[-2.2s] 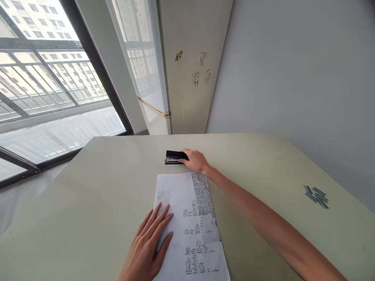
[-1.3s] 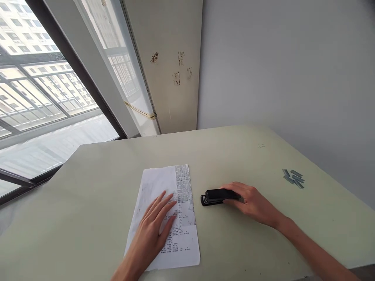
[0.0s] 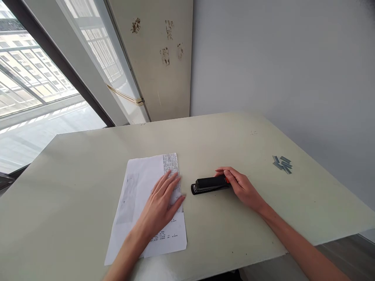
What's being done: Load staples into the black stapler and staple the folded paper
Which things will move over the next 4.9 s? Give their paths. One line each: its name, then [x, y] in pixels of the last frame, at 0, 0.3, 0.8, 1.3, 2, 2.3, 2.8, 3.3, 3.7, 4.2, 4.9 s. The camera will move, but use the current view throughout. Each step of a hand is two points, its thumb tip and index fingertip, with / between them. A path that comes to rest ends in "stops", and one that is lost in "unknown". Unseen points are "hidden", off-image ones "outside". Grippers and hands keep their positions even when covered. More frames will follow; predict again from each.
black stapler with orange button: [212, 184] [212, 184] [213, 185] [218, 183] [223, 182] stops
bunch of staple strips: [282, 164] [282, 164] [282, 164] [282, 164] [282, 164] [282, 161] [280, 162] [272, 159] [200, 146] [158, 148] [160, 149]
left hand: [182, 198]/[183, 178] [191, 197]/[193, 183] [190, 191]/[192, 188] [181, 195]/[180, 176] [174, 192]/[174, 175] [174, 193]/[174, 176] [172, 194]/[172, 176] [153, 205]/[153, 183] [149, 211]/[148, 189] [150, 218]/[150, 195] [154, 187]/[156, 178]
right hand: [226, 172]/[216, 173] [225, 173]/[216, 174] [216, 187]/[214, 181] [222, 186]/[220, 180] [287, 166]/[290, 165] [286, 168]/[287, 169] [275, 169]/[275, 168] [262, 160]/[266, 150] [194, 147]/[190, 144] [153, 149]/[147, 147] [226, 168]/[218, 173]

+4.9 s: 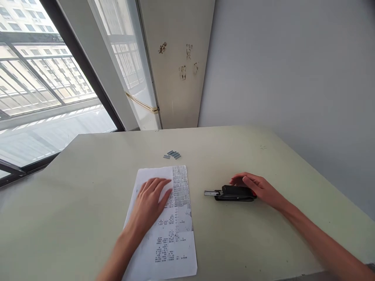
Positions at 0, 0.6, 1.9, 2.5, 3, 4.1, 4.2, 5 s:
single staple strip: hidden [167, 160] [198, 184] [208, 186] [214, 190] [214, 190] [213, 190] hidden
left hand: [170, 189]/[171, 181] [167, 158]/[164, 160] [201, 185]/[201, 179] [207, 185]/[208, 187] [214, 191]/[214, 191] [216, 192]/[215, 191] [214, 193]/[212, 190] [229, 205]/[214, 192]
right hand: [242, 178]/[231, 182] [243, 164]/[234, 170] [242, 165]/[234, 170] [242, 165]/[234, 170] [242, 165]/[234, 171] [242, 166]/[234, 171] [242, 166]/[234, 171] [240, 166]/[231, 176]

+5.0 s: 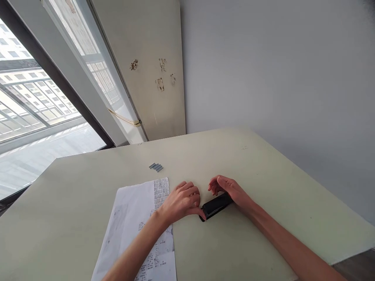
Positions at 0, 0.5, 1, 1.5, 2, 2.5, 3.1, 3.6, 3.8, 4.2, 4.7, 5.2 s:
black stapler with orange button: [217, 205] [214, 205] [216, 210] [216, 210] [216, 210] [216, 210] [216, 216] [216, 219] [215, 220] [217, 219] [216, 220] [213, 222]
folded printed paper: [138, 233] [138, 233] [138, 246] [144, 261] [168, 251] outside [159, 272] [159, 268] [159, 266] [159, 266] [159, 265] [160, 262]
left hand: [209, 220]/[196, 207] [198, 215]/[194, 203] [149, 188]/[146, 182] [162, 188]/[161, 190] [166, 180]/[166, 183] [205, 277]/[206, 241] [206, 272]/[209, 237] stops
right hand: [217, 177]/[210, 187] [213, 184]/[209, 191] [204, 188]/[202, 188] [198, 193]/[195, 184] [198, 197]/[193, 186] [198, 200]/[195, 197] [193, 199]/[189, 198] [191, 202]/[188, 198] [191, 201]/[188, 199] [193, 199]/[189, 196] [193, 199]/[189, 197] [191, 200]/[187, 199]

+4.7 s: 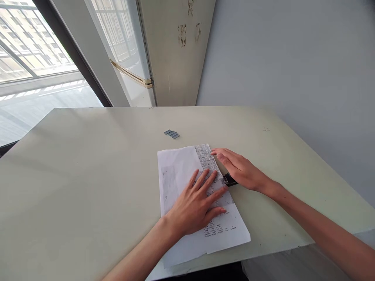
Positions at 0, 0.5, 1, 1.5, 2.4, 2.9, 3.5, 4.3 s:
black stapler with orange button: [232, 180] [229, 180] [228, 180] [231, 178] [227, 180] [228, 181] [253, 171] [239, 177]
left hand: [226, 212]/[227, 188] [225, 211]/[227, 188] [225, 209]/[227, 186] [225, 210]/[228, 188] [226, 211]/[227, 188] [226, 210]/[227, 188] [226, 210]/[228, 187] [219, 207]/[226, 190]
right hand: [220, 155]/[210, 156] [217, 156]/[208, 158] [216, 156]/[207, 157] [220, 152]/[210, 156] [215, 156]/[207, 159] [215, 157]/[207, 158] [212, 161]/[207, 155] [243, 150]/[234, 150]

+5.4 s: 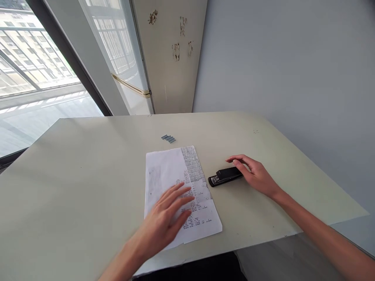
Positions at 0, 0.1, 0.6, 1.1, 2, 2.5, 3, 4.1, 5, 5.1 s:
black stapler with orange button: [226, 176] [226, 176] [226, 176] [227, 175] [186, 139] [180, 137] [180, 137] [179, 147] [177, 162] [178, 168]
folded printed paper: [178, 194] [178, 194] [178, 194] [178, 194] [178, 194] [243, 175] [253, 167] [261, 166] stops
left hand: [187, 213]/[195, 198] [198, 231]/[205, 205] [193, 257]/[207, 227] [190, 274]/[196, 222] [166, 226]/[172, 200] [231, 191]/[228, 174] [176, 155]/[178, 152] [151, 153]/[154, 156] [143, 157]/[150, 153] [150, 158]/[156, 155]
right hand: [235, 161]/[228, 163] [229, 159]/[223, 159] [217, 156]/[211, 145] [227, 178]/[221, 167] [188, 142]/[187, 137] [231, 177]/[229, 162] [246, 168]/[243, 154] [191, 138]/[187, 142] [191, 165]/[180, 162] [194, 171]/[181, 171]

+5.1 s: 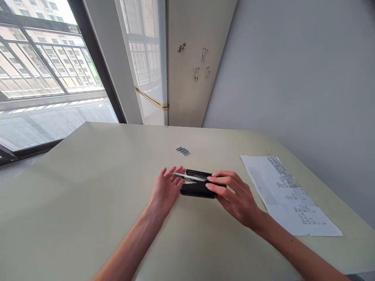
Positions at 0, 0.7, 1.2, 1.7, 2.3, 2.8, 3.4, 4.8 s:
black stapler with orange button: [202, 185] [216, 169] [188, 158] [191, 156] [192, 156] [189, 154] stops
single staple strip: hidden [174, 181] [158, 190] hidden hidden [184, 183] hidden [345, 193]
left hand: [168, 169]/[174, 167] [171, 175]/[174, 171] [161, 176]/[163, 174] [171, 165]/[164, 155] [183, 166]/[180, 157] [182, 167]/[190, 168] [218, 187]/[214, 189] [181, 229]/[178, 231]
right hand: [217, 190]/[205, 189] [223, 176]/[221, 169] [189, 161]/[190, 155] [192, 160]/[194, 155] [192, 159]/[194, 154] [198, 176]/[195, 166] [294, 175]/[291, 176] [269, 229]/[255, 227]

